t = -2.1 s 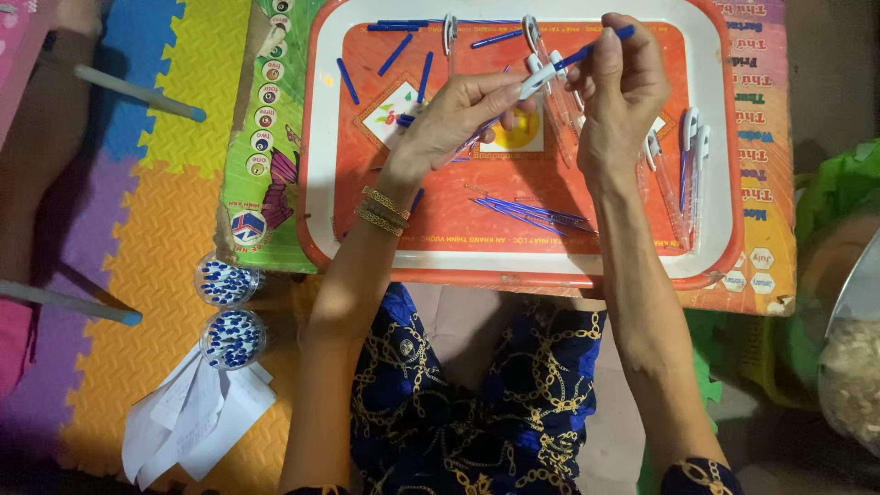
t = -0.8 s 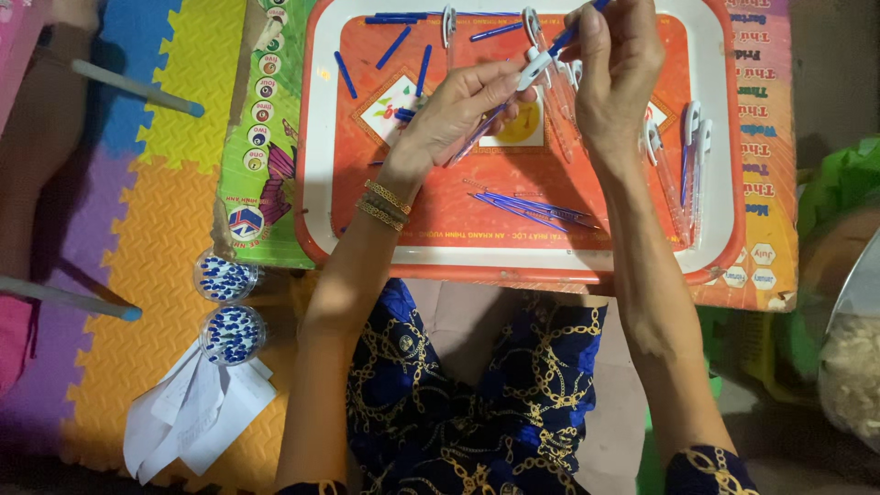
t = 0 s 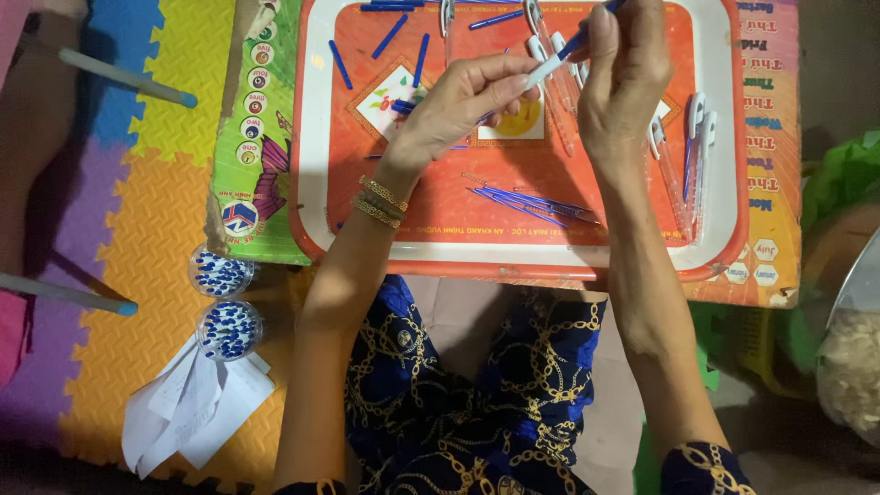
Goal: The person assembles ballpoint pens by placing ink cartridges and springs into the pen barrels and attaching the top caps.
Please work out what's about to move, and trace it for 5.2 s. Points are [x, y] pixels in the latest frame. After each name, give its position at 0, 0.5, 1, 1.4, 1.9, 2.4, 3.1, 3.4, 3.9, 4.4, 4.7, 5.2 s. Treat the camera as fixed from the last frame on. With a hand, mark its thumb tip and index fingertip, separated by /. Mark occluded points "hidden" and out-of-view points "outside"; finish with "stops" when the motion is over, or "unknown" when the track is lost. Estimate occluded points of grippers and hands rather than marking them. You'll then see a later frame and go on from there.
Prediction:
clear pen barrel with white clip: [507, 102] [510, 105] [517, 103] [516, 100] [509, 102] [514, 108] [505, 116] [503, 121] [493, 111] [494, 102] stops
blue plastic pen tube: [588, 29] [589, 33] [580, 33] [563, 31] [569, 28] [568, 41] [543, 46] [542, 46] hidden hidden hidden [527, 35]
left hand: [526, 83]/[545, 70] [522, 71]/[549, 84] [534, 85]/[557, 69] [531, 76]/[553, 60] [523, 66]/[551, 64] [539, 86]/[561, 64] [529, 80]/[554, 53] [526, 76]/[550, 56] [510, 59]/[531, 28] [495, 48]/[505, 37] [498, 48]/[504, 33] [516, 59]/[535, 31]
right hand: [609, 11]/[596, 16] [618, 2]/[609, 8] [609, 4]/[596, 14] outside/[591, 18] outside/[594, 18] [596, 7]/[593, 12] [564, 19]/[560, 39] [561, 17]/[555, 36] [538, 36]/[530, 43] [555, 29]/[540, 32] [560, 27]/[539, 40] [548, 26]/[536, 46]

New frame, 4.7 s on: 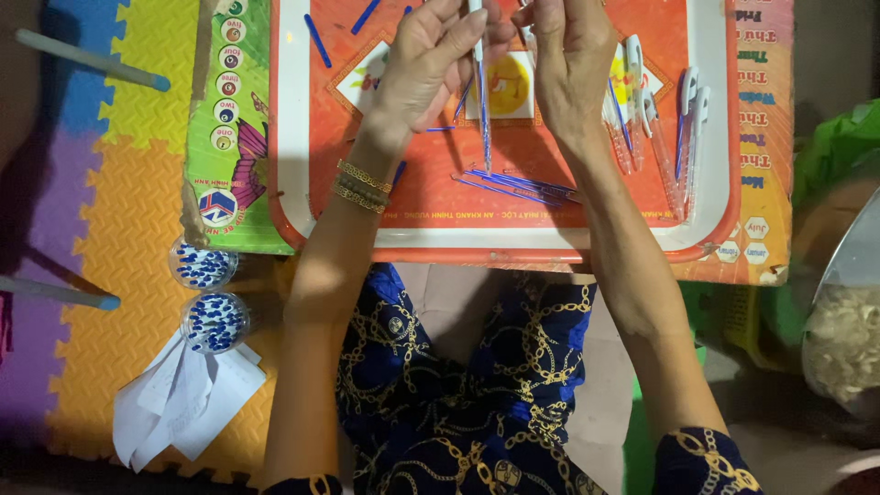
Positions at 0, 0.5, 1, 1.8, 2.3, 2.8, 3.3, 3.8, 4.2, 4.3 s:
left hand: [484, 19]/[490, 3] [503, 31]/[523, 1] [497, 35]/[515, 13] [507, 48]/[536, 36] [500, 39]/[523, 27] [507, 44]/[528, 22] [510, 57]/[531, 28] [505, 50]/[529, 38] [500, 42]/[521, 26] [503, 48]/[523, 30]
right hand: outside/[527, 9] outside/[524, 16] [526, 8]/[520, 29] outside/[543, 22] outside/[522, 31] outside/[538, 27] outside/[552, 19] outside/[559, 27] [532, 3]/[528, 35] outside/[527, 21]

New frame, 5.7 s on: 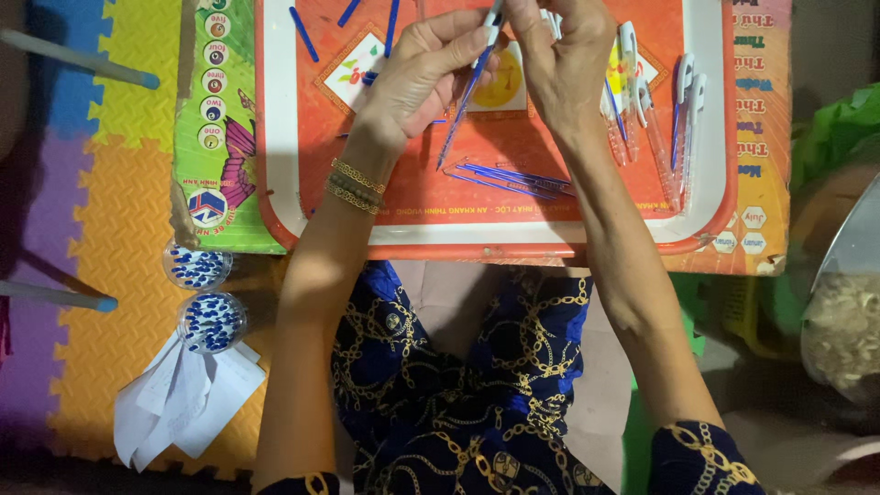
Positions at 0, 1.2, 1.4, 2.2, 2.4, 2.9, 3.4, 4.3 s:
left hand: [488, 38]/[506, 21] [492, 42]/[512, 42] [492, 46]/[512, 40] [497, 51]/[519, 41] [490, 44]/[508, 39] [494, 49]/[514, 44] [490, 48]/[508, 40] [488, 46]/[507, 40]
right hand: outside/[510, 17] outside/[521, 26] outside/[532, 10] outside/[537, 13] outside/[516, 23] outside/[533, 17] unknown

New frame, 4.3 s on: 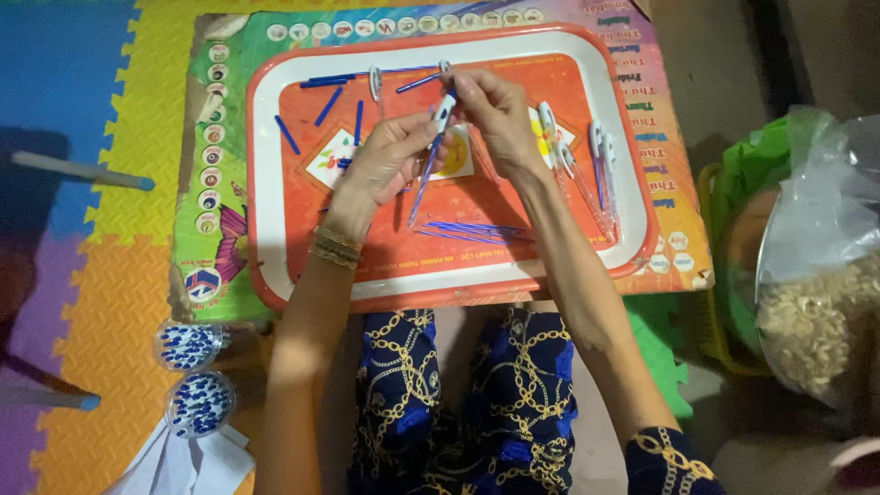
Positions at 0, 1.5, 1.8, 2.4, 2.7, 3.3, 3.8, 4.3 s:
blue plastic pen tube: [448, 102] [450, 112] [449, 115] [448, 117] [437, 117] [441, 93] [450, 106] [450, 100]
right hand: [457, 78]/[443, 79] [456, 80]/[461, 98] [451, 82]/[462, 98] [447, 88]/[456, 94] [443, 87]/[450, 106] [446, 79]/[443, 89] [456, 81]/[454, 85] [459, 80]/[457, 101]

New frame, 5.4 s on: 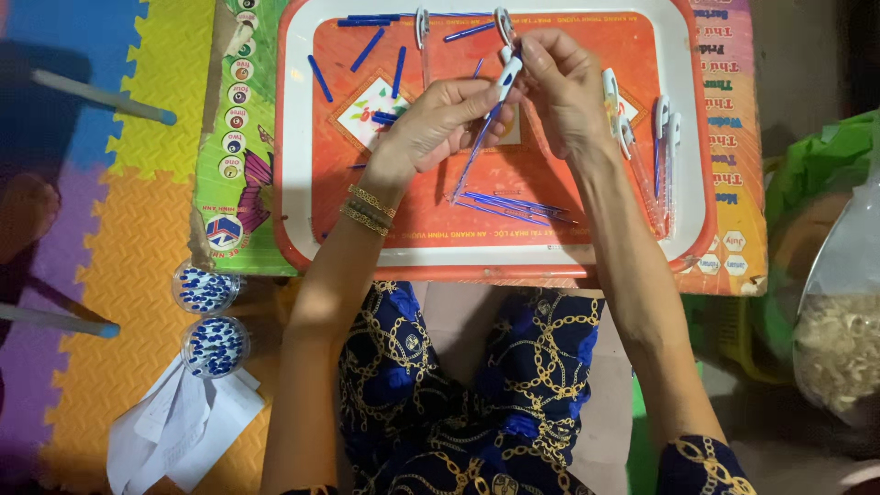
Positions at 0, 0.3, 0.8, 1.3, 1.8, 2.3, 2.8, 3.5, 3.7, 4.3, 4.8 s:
blue plastic pen tube: [514, 60] [509, 70] [501, 65] [518, 63] [525, 50] [520, 57] [510, 77] [503, 77] [506, 73] [507, 82] [499, 84]
left hand: [498, 92]/[523, 96] [499, 88]/[525, 90] [493, 83]/[507, 92] [508, 95]/[523, 96] [505, 92]/[524, 94] [500, 93]/[520, 99] [503, 98]/[521, 98] [492, 91]/[509, 92] [493, 91]/[515, 94] [496, 96]/[520, 99] [491, 92]/[505, 94]
right hand: [524, 46]/[514, 43] [522, 41]/[519, 45] [520, 45]/[505, 58] [524, 40]/[523, 50] [536, 37]/[521, 35] [529, 43]/[523, 55] [520, 45]/[524, 52] [513, 46]/[510, 58] [523, 41]/[514, 46] [523, 39]/[527, 61] [512, 50]/[511, 69]

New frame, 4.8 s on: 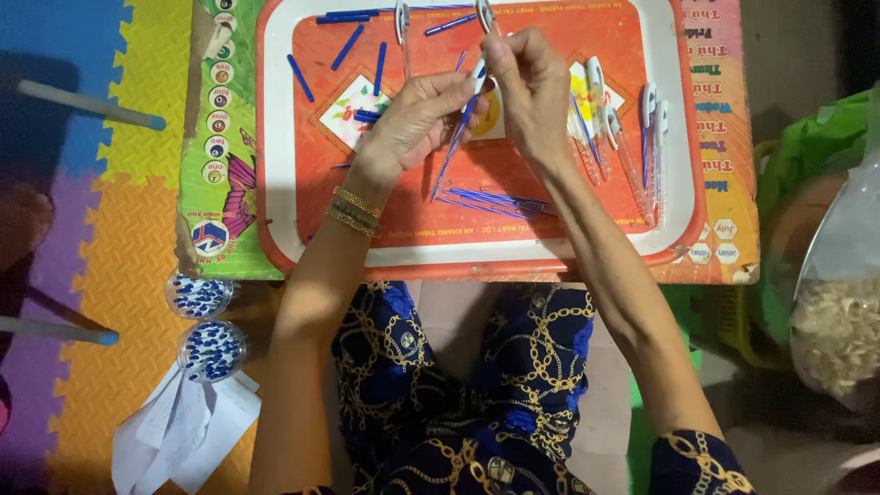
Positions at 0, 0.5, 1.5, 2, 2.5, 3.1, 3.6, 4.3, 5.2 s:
blue plastic pen tube: [480, 76] [487, 69] [486, 78] [491, 71] [491, 83] [484, 73] [505, 61] [534, 51] [529, 54]
left hand: [473, 84]/[489, 86] [478, 84]/[501, 89] [481, 91]/[501, 94] [479, 89]/[501, 89] [483, 95]/[501, 95] [477, 88]/[491, 92] [486, 97]/[506, 97] [486, 111]/[499, 114] [484, 112]/[496, 113]
right hand: [491, 40]/[492, 59] [498, 30]/[496, 31] [498, 34]/[494, 63] [507, 34]/[486, 32] [498, 43]/[512, 64] [496, 40]/[491, 63] [516, 24]/[517, 54] outside/[556, 28] [565, 2]/[562, 41]

